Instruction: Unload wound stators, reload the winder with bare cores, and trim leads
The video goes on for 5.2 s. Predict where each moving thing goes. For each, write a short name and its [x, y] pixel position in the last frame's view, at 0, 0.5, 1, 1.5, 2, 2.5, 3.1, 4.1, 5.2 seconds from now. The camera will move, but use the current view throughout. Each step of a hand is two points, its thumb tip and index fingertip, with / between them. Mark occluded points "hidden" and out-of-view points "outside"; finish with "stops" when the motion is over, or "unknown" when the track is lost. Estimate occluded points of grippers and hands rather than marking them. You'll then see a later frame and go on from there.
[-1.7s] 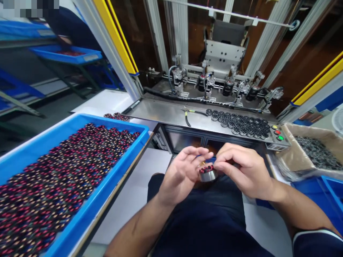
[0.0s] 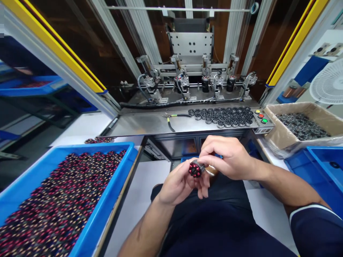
wound stator with red coils: [196, 169] [199, 164] [193, 156] [192, 161] [196, 169] [195, 167] [198, 172] [178, 183] [135, 179]
left hand: [189, 161]/[206, 173] [200, 172]/[197, 157] [195, 167]/[186, 157] [195, 173]/[186, 164] [198, 180]/[197, 161] [198, 177]/[193, 159] [194, 179]/[200, 167] [176, 191]/[180, 180] [133, 181]/[133, 172]
right hand: [196, 159]/[202, 165] [201, 155]/[207, 161] [196, 166]/[202, 175] [204, 166]/[192, 176] [200, 176]/[197, 161] [202, 167]/[205, 174] [203, 179]/[208, 181] [191, 181]/[195, 183] [174, 119]/[175, 121]

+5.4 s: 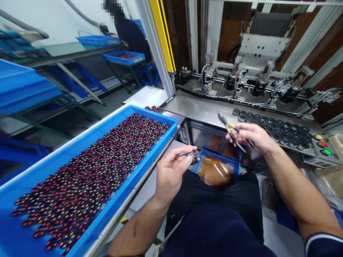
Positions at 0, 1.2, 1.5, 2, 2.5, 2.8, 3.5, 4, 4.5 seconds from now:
wound stator with red coils: [193, 157] [218, 158] [218, 158] [219, 161] [218, 164] [218, 165] [220, 169] stops
green and black wire cutters: [232, 130] [232, 183] [232, 183] [233, 187] [233, 187] [233, 186] [242, 183] [242, 198] [239, 193]
left hand: [191, 157]/[191, 151] [220, 165]/[220, 151] [220, 165]/[220, 151] [216, 163]/[220, 157] [216, 167]/[221, 162] [215, 170]/[221, 164] [216, 177]/[221, 163] [213, 173]/[225, 168] [211, 176]/[217, 166]
right hand: [235, 134]/[228, 130] [232, 197]/[225, 171] [233, 195]/[226, 171] [236, 199]/[227, 173] [234, 199]/[227, 174] [233, 198]/[227, 171] [243, 200]/[236, 171] [252, 228]/[232, 187] [248, 223]/[230, 184]

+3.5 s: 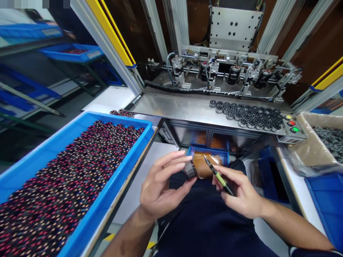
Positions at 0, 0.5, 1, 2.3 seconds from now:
wound stator with red coils: [190, 169] [191, 169] [189, 169] [179, 169]
green and black wire cutters: [219, 176] [218, 193] [214, 189] [222, 174]
left hand: [190, 178]/[185, 165] [187, 174]/[192, 169] [186, 177]/[181, 169] [179, 173]/[176, 170]
right hand: [222, 192]/[211, 166] [230, 220]/[205, 186] [225, 216]/[202, 183] [225, 195]/[216, 168]

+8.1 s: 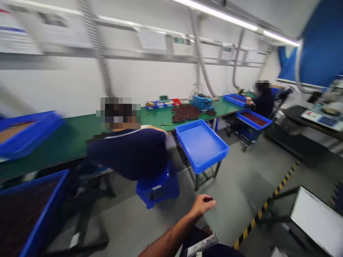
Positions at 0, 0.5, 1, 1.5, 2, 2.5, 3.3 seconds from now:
wound stator with red coils: [207, 199] [237, 204] [276, 223] [324, 246] [333, 215] outside outside
left hand: [214, 200]/[213, 201] [246, 208]/[241, 208] unknown

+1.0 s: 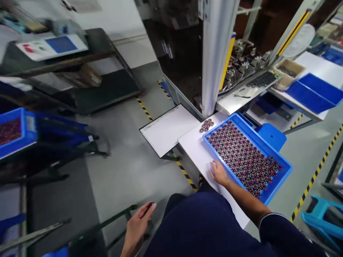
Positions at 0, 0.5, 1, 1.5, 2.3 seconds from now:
wound stator with red coils: [129, 228] [154, 175] [147, 135] [188, 123] [208, 123]
small bunch of wound stators: [204, 128] [204, 128] [206, 125] [198, 133] [197, 147]
right hand: [208, 171]/[209, 164] [190, 151]/[192, 145] [198, 129]/[203, 125] [193, 136]/[195, 133] [190, 148]/[195, 145]

